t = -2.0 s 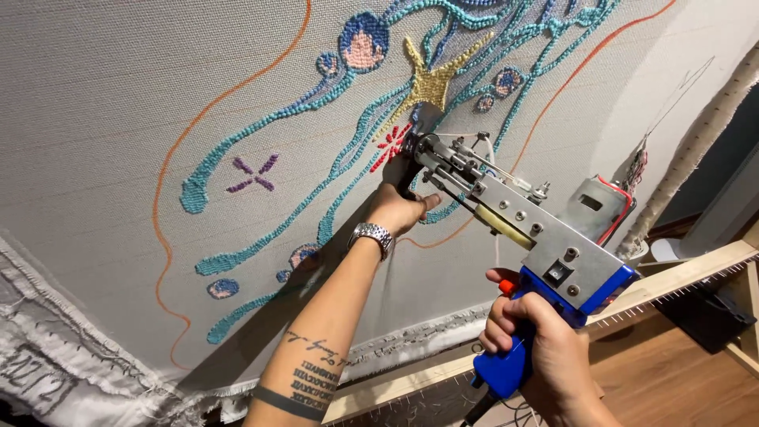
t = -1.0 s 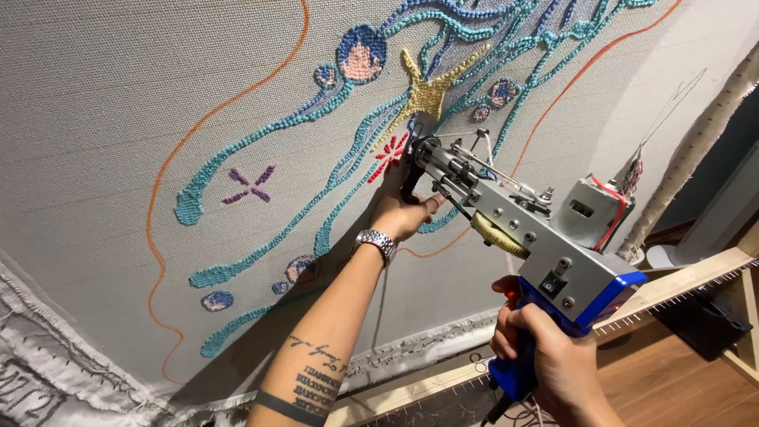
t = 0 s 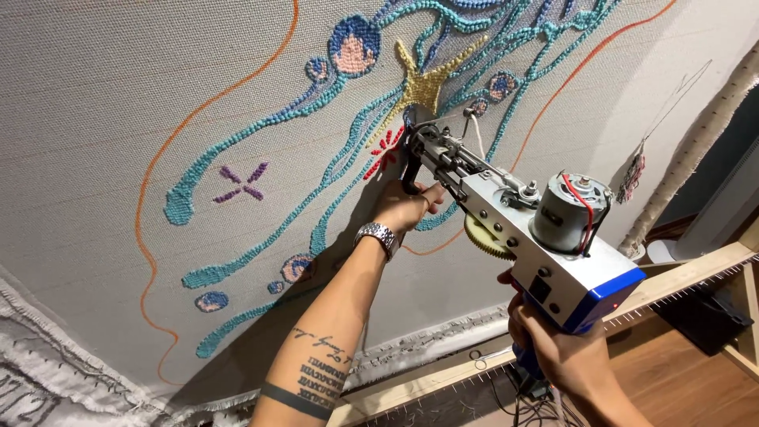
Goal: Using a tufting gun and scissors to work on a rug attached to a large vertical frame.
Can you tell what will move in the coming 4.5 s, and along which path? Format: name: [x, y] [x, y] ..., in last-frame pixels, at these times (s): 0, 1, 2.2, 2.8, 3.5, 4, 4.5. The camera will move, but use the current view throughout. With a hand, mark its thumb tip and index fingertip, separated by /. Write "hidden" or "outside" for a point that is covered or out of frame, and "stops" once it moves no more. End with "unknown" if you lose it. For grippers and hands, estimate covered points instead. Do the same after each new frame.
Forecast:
silver and blue tufting gun: [528, 235] [529, 213] [535, 219] [541, 217] [547, 216] [595, 224] [693, 265]
pale pink yarn strand: [478, 142] [458, 121] [510, 241] [505, 237] [508, 244] [509, 271] [537, 295]
left hand: [439, 190]/[439, 205] [456, 181]/[453, 196] [429, 179]/[415, 196] [433, 180]/[422, 193] [443, 169]/[436, 191] [471, 189]/[475, 194] [528, 248]/[550, 241]
right hand: [523, 319]/[531, 291] [561, 293]/[565, 279] [508, 297]/[483, 267] [513, 299]/[488, 266] [524, 293]/[506, 266] [587, 311]/[567, 301] [713, 362]/[689, 351]

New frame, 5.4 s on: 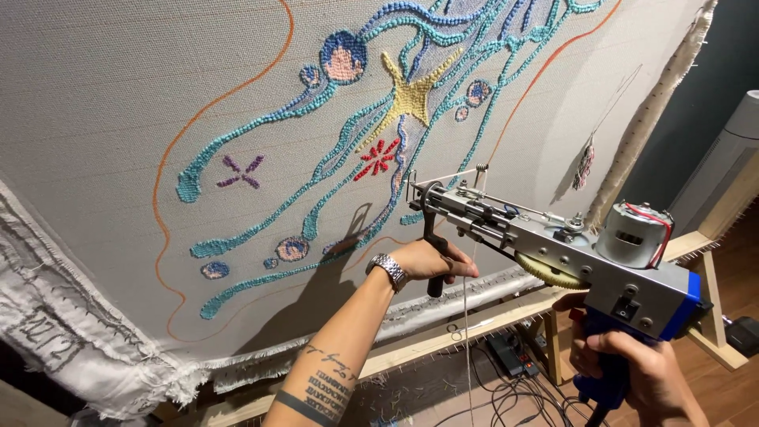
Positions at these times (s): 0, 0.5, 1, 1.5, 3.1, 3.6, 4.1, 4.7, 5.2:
silver and blue tufting gun: [581, 267] [544, 291] [503, 322] [499, 289] [414, 311] [419, 308] [469, 284] [498, 276] [514, 278]
pale pink yarn strand: [466, 314] [440, 348] [409, 368] [428, 363] [594, 189] [582, 169] [485, 384] [413, 375] [434, 376]
left hand: [472, 271]/[473, 274] [437, 289]/[447, 294] [405, 346]/[419, 347] [413, 324]/[417, 317] [344, 332]/[341, 340] [340, 348]/[348, 342] [386, 325]/[395, 320] [410, 310]/[419, 305] [417, 316]/[420, 306]
right hand: [607, 336]/[593, 338] [567, 343]/[566, 319] [536, 347]/[538, 320] [544, 302]/[528, 309] [679, 108]/[670, 128] [577, 86]/[571, 96] [591, 256]/[571, 234] [537, 312]/[506, 308] [548, 312]/[537, 308]

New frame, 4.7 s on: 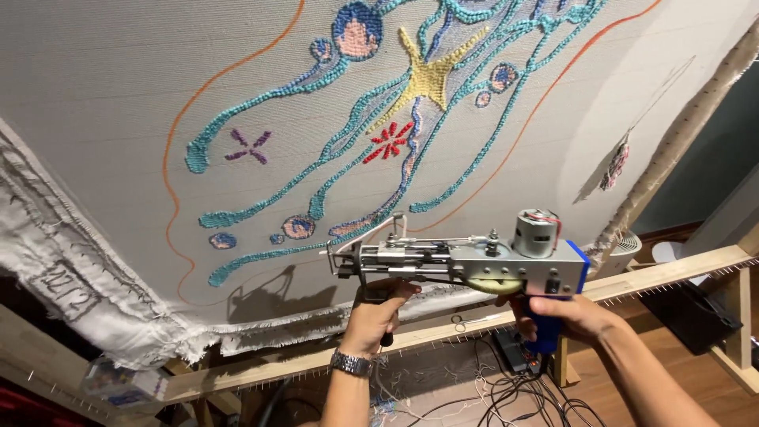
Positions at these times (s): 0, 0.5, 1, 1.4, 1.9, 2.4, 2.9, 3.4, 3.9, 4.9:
silver and blue tufting gun: [498, 267] [515, 270] [526, 279] [535, 281] [542, 268] [567, 264] [565, 258] [559, 247] [524, 232] [555, 242]
pale pink yarn strand: [401, 356] [422, 359] [418, 372] [428, 358] [431, 337] [444, 317] [459, 287] [453, 281] [440, 276] [449, 278]
left hand: [404, 293]/[413, 289] [411, 299]/[416, 289] [418, 307]/[422, 300] [430, 294]/[439, 297] [444, 282]/[447, 291] [458, 263]/[456, 250] [449, 247]/[457, 244] [447, 236]/[453, 236] [439, 218]/[443, 220] [437, 234]/[444, 235]
right hand: [534, 307]/[504, 300] [547, 309]/[536, 303] [557, 321]/[548, 313] [564, 324]/[560, 333] [569, 310]/[558, 312] [584, 318]/[584, 315] [575, 313]/[574, 315] [562, 301]/[562, 310] [522, 284]/[523, 284] [555, 293]/[556, 300]

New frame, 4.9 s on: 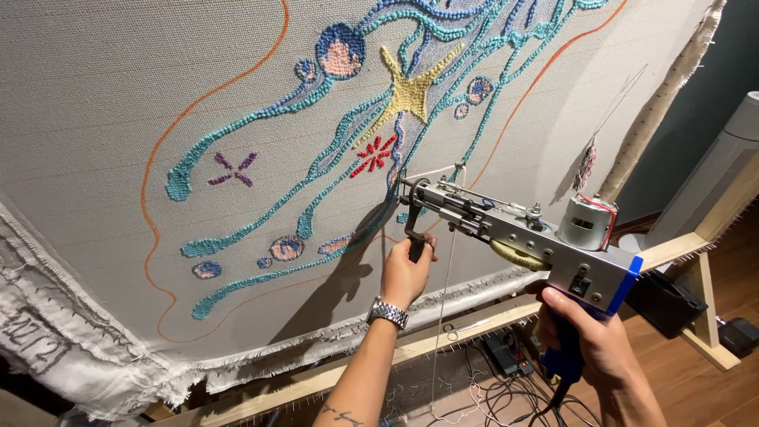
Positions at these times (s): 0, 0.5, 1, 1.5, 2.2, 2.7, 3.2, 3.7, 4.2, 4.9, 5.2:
silver and blue tufting gun: [543, 247] [470, 245] [466, 247] [465, 245] [468, 243] [513, 250] [580, 262] [558, 260] [543, 255] [475, 240] [455, 247]
pale pink yarn strand: [445, 291] [424, 284] [434, 280] [424, 295] [435, 280] [443, 285] [465, 296] [459, 304] [445, 301] [428, 293] [420, 299]
left hand: [428, 247]/[434, 248] [399, 226]/[401, 228] [390, 216]/[379, 223] [389, 211]/[376, 217] [392, 206]/[383, 214] [434, 232]/[438, 218] [482, 239]/[484, 243] [467, 244]/[475, 248] [454, 251]/[461, 254] [420, 220]/[416, 219] [396, 205]/[364, 207]
right hand: [550, 296]/[550, 303] [468, 306]/[483, 266] [455, 293]/[457, 312] [452, 291]/[455, 308] [453, 290]/[457, 297] [511, 305]/[514, 302] [583, 329]/[583, 312] [565, 324]/[565, 320] [548, 315]/[549, 314] [468, 308]/[476, 298] [438, 306]/[444, 296]

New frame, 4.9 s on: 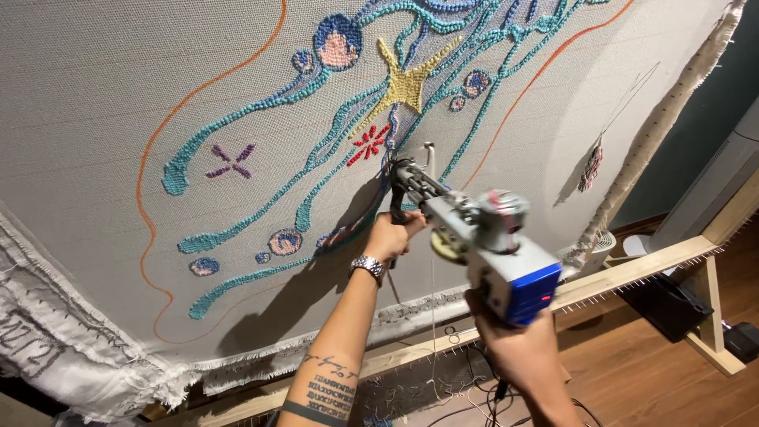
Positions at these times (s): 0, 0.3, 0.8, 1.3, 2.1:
silver and blue tufting gun: [480, 243] [459, 251] [469, 245] [478, 242] [492, 233]
pale pink yarn strand: [432, 297] [424, 303] [438, 302] [447, 298] [431, 278]
left hand: [424, 222]/[420, 221] [400, 207]/[367, 208] [409, 203]/[376, 212] [412, 196]/[381, 210] [426, 194]/[415, 220]
right hand: [473, 314]/[480, 303] [442, 311]/[448, 300] [462, 311]/[463, 294] [467, 308]/[467, 291] [498, 296]/[502, 282]

